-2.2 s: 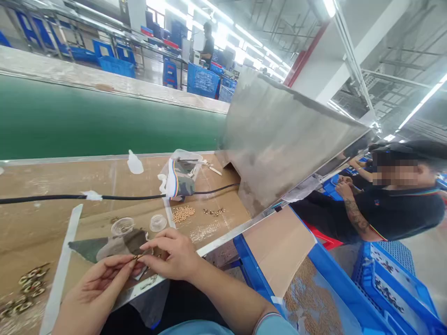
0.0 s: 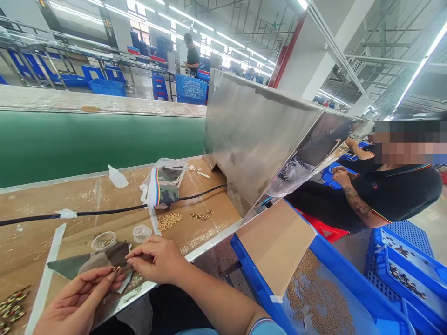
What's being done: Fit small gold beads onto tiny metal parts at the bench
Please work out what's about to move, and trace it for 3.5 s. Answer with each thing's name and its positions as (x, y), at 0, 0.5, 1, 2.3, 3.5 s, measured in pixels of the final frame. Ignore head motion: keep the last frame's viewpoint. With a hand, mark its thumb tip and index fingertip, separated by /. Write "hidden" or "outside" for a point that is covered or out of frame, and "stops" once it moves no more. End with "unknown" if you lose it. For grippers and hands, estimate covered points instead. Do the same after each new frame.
small dark gold metal part: (117, 270) hidden hidden (115, 271) (35, 305)
right hand: (126, 265)/(122, 260) (124, 266)/(122, 260) (125, 266)/(123, 262) (128, 265)/(124, 262) (90, 290)/(88, 284)

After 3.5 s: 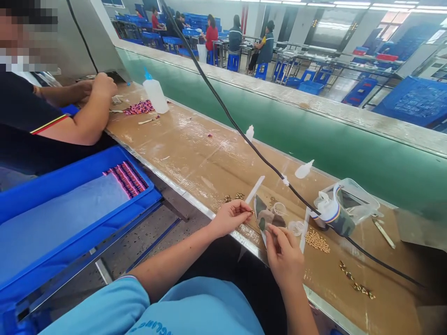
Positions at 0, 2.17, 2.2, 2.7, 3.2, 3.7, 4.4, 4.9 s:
right hand: (269, 235)/(266, 227) (259, 216)/(260, 217) (259, 216)/(260, 217) (260, 216)/(260, 217) (263, 219)/(261, 215) (261, 219)/(260, 214) (263, 218)/(258, 217) (263, 218)/(257, 218)

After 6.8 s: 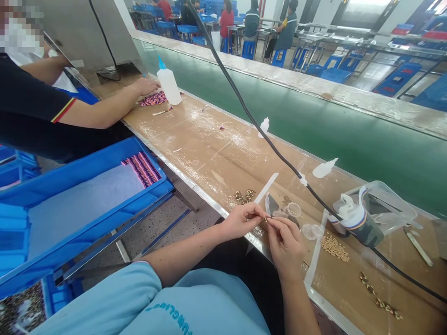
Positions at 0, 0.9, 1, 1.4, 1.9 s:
left hand: (265, 219)/(264, 219) (267, 225)/(265, 221) (268, 225)/(265, 222) (267, 223)/(266, 221) (270, 227)/(268, 219)
right hand: (271, 223)/(267, 221) (270, 225)/(265, 221) (271, 225)/(265, 221) (273, 225)/(266, 222) (304, 251)/(297, 246)

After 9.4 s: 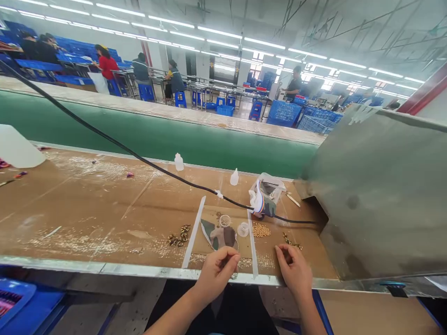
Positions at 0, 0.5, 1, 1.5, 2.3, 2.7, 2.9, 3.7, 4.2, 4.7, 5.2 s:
thin metal pin: (240, 256) (239, 256) (239, 255) (238, 257) (240, 256) (240, 257) (240, 257) (240, 256) (239, 247) stops
small gold bead: hidden hidden hidden hidden hidden hidden hidden (263, 246) (240, 246) stops
left hand: (238, 256)/(238, 265) (237, 256)/(237, 263) (237, 255)/(238, 261) (237, 256)/(237, 261) (236, 257)/(238, 263) (236, 257)/(237, 263) (235, 258)/(237, 263) (237, 257)/(238, 263) (242, 247)/(241, 251) (240, 247)/(237, 251) (239, 245)/(237, 250)
right hand: (277, 246)/(276, 251) (271, 232)/(262, 226) (249, 238)/(248, 223) (271, 242)/(266, 233) (259, 252)/(252, 237) (269, 248)/(269, 249) (270, 249)/(270, 252) (264, 245)/(264, 249) (242, 247)/(241, 251) (241, 249)/(237, 249) (240, 248)/(236, 250)

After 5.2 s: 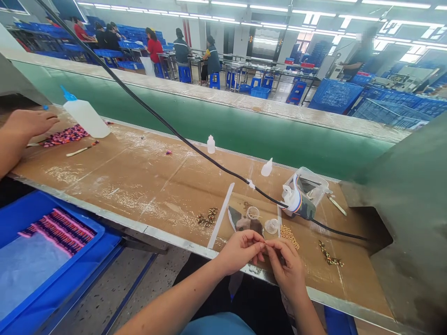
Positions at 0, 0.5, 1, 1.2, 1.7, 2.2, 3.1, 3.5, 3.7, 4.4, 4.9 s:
left hand: (269, 244)/(264, 246) (270, 244)/(264, 246) (269, 243)/(264, 247) (268, 242)/(263, 248) (268, 243)/(265, 247) (268, 245)/(263, 247) (267, 246)/(263, 248) (265, 245)/(263, 248) (265, 245)/(263, 249) (264, 243)/(263, 247) (258, 247)/(262, 248)

